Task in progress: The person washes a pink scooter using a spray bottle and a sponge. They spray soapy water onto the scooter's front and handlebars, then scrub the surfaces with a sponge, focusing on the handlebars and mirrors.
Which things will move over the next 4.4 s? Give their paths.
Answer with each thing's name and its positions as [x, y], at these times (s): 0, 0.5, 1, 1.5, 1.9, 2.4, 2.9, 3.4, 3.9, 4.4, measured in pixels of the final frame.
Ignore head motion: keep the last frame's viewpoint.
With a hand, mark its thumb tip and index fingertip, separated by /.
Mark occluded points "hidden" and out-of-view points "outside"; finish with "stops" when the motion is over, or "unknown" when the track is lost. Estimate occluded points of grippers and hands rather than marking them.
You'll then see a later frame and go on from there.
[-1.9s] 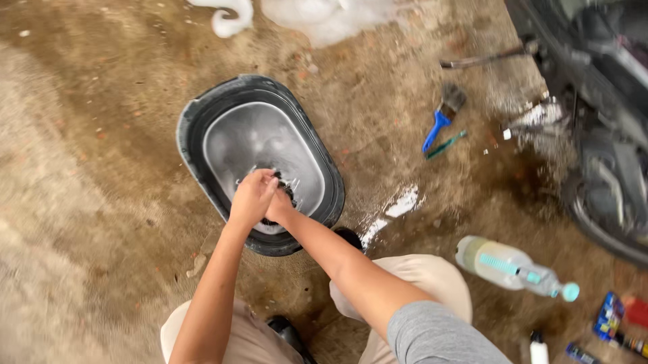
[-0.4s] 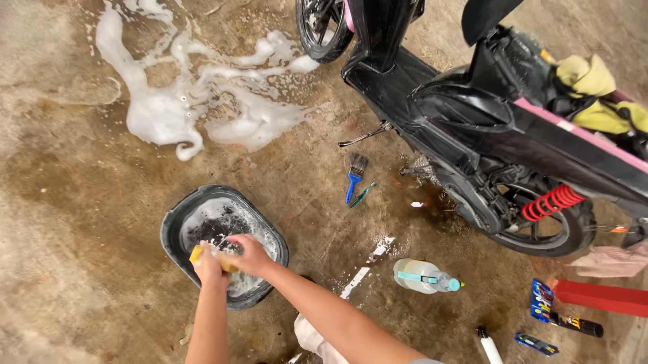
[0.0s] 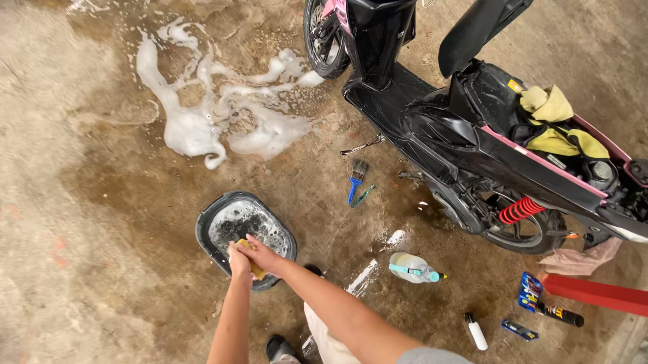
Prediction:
yellow sponge: [251, 259] [256, 238] [200, 164] [124, 34] outside outside outside outside outside outside
left hand: [230, 240]/[249, 242] [245, 231]/[242, 223] [188, 156]/[192, 151] [82, 26]/[103, 22] outside outside outside outside outside outside
right hand: [240, 245]/[241, 237] [250, 217]/[243, 225] [202, 152]/[205, 142] [136, 26]/[154, 27] outside outside outside outside outside outside

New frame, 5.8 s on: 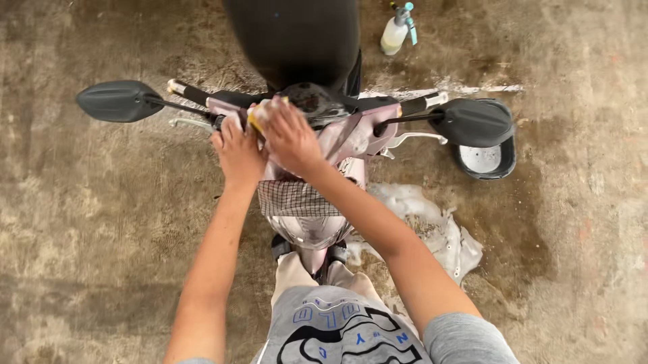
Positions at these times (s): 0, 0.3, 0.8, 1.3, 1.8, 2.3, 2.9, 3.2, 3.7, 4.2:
yellow sponge: [267, 114] [334, 105] [326, 93] [320, 102] [319, 109] [308, 103] [310, 116] [347, 90] [354, 89] [359, 93]
left hand: [270, 141]/[250, 110] [287, 139]/[255, 106] [295, 138]/[251, 103] [293, 141]/[250, 109] [309, 161]/[269, 118] [302, 156]/[261, 108] [316, 143]/[289, 100] [334, 159]/[305, 108] stops
right hand: [271, 134]/[268, 114] [328, 119]/[339, 95] [326, 105]/[332, 82] [317, 106]/[321, 87] [323, 126]/[322, 98] [307, 115]/[307, 89] [318, 132]/[313, 108] [343, 104]/[356, 74] [345, 103]/[361, 74] [355, 111]/[366, 83]

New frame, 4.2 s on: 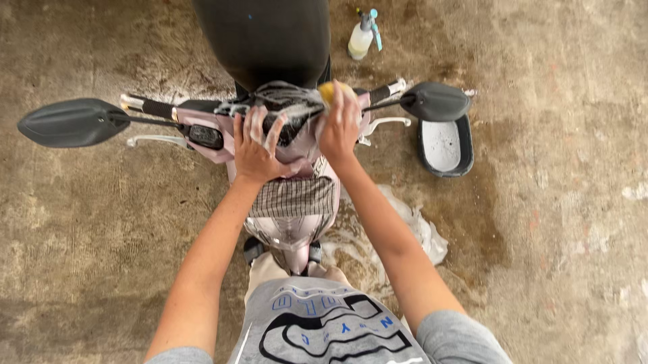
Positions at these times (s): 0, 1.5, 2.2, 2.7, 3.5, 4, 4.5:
yellow sponge: [332, 97] [236, 132] [268, 157] [240, 153] [305, 128] [215, 162] [247, 148]
left hand: [307, 161]/[281, 114] [242, 168]/[206, 133] [241, 164]/[198, 132] [212, 160]/[186, 123] [201, 159]/[203, 135] [171, 151]/[186, 127] [201, 173]/[188, 129]
right hand: [328, 115]/[338, 88] [251, 154]/[226, 134] [268, 167]/[255, 148] [246, 164]/[229, 148] [300, 139]/[315, 126] [209, 162]/[204, 145] [249, 173]/[244, 157]

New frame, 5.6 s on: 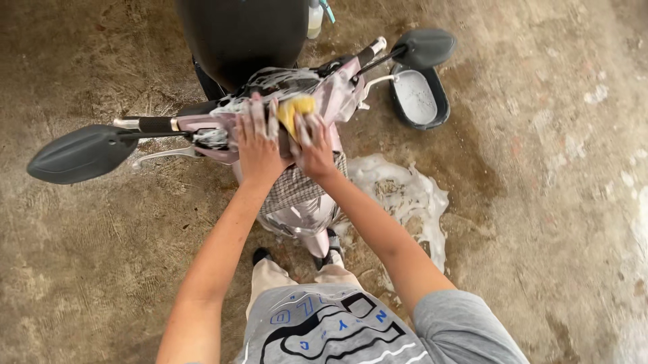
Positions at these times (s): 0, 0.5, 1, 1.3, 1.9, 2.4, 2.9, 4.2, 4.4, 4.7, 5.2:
yellow sponge: [298, 113] [264, 89] [287, 80] [313, 60] [225, 92] [257, 92] [177, 107] [252, 117] [223, 131] [287, 140] [257, 156]
left hand: [299, 140]/[270, 95] [304, 140]/[267, 94] [311, 151]/[266, 98] [314, 149]/[265, 96] [246, 156]/[217, 140] [238, 165]/[205, 134] [127, 161]/[96, 131] [194, 145]/[193, 129] [186, 145]/[186, 127] [186, 169]/[189, 164] [178, 173]/[178, 167]
right hand: [295, 135]/[302, 112] [274, 114]/[276, 104] [296, 95]/[289, 75] [315, 68]/[316, 66] [236, 105]/[236, 98] [259, 102]/[258, 86] [174, 112]/[178, 100] [252, 124]/[257, 101] [223, 142]/[222, 117] [287, 152]/[286, 130] [266, 164]/[257, 163]

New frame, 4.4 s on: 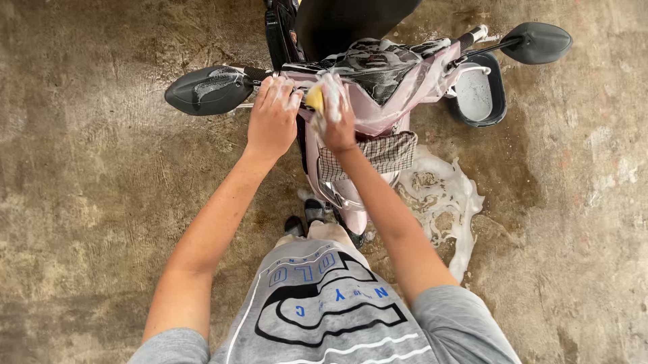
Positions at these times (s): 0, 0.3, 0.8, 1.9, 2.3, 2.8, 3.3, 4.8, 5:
yellow sponge: [319, 99] [365, 117] [334, 128] [398, 82] [390, 103] [395, 96] [404, 94] [478, 68] [469, 69]
left hand: [293, 107]/[295, 90] [286, 130]/[289, 125] [270, 133]/[272, 128] [359, 133]/[361, 73] [361, 125]/[357, 70] [374, 127]/[374, 71] [398, 120]/[395, 69] [426, 108]/[415, 55] [420, 111]/[413, 60]
right hand: [314, 110]/[323, 85] [361, 129]/[368, 107] [340, 137]/[333, 135] [392, 100]/[407, 85] [382, 116]/[397, 102] [387, 106]/[407, 87] [404, 102]/[414, 74] [463, 85]/[478, 69] [463, 78]/[459, 67]

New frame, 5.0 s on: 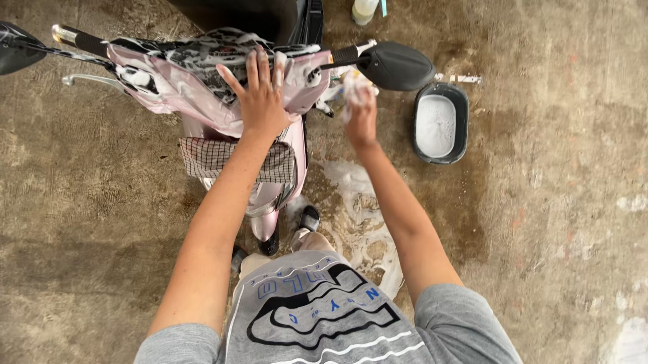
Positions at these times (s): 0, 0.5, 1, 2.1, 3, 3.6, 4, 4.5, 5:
yellow sponge: [355, 86] [358, 90] [339, 88] [355, 85] [354, 105] [394, 102] [401, 18] [400, 19] [407, 80]
left hand: [291, 118]/[278, 58] [296, 116]/[277, 58] [298, 115]/[274, 50] [317, 124]/[280, 60] [324, 112]/[278, 57] [312, 108]/[282, 59] [323, 92]/[284, 60] [339, 69]/[299, 50] [376, 72]/[348, 54]
right hand: [350, 95]/[343, 81] [354, 102]/[351, 80] [336, 106]/[327, 94] [354, 105]/[360, 82] [330, 97]/[322, 74] [374, 89]/[362, 66] [397, 5]/outside outside [414, 84]/[395, 68]

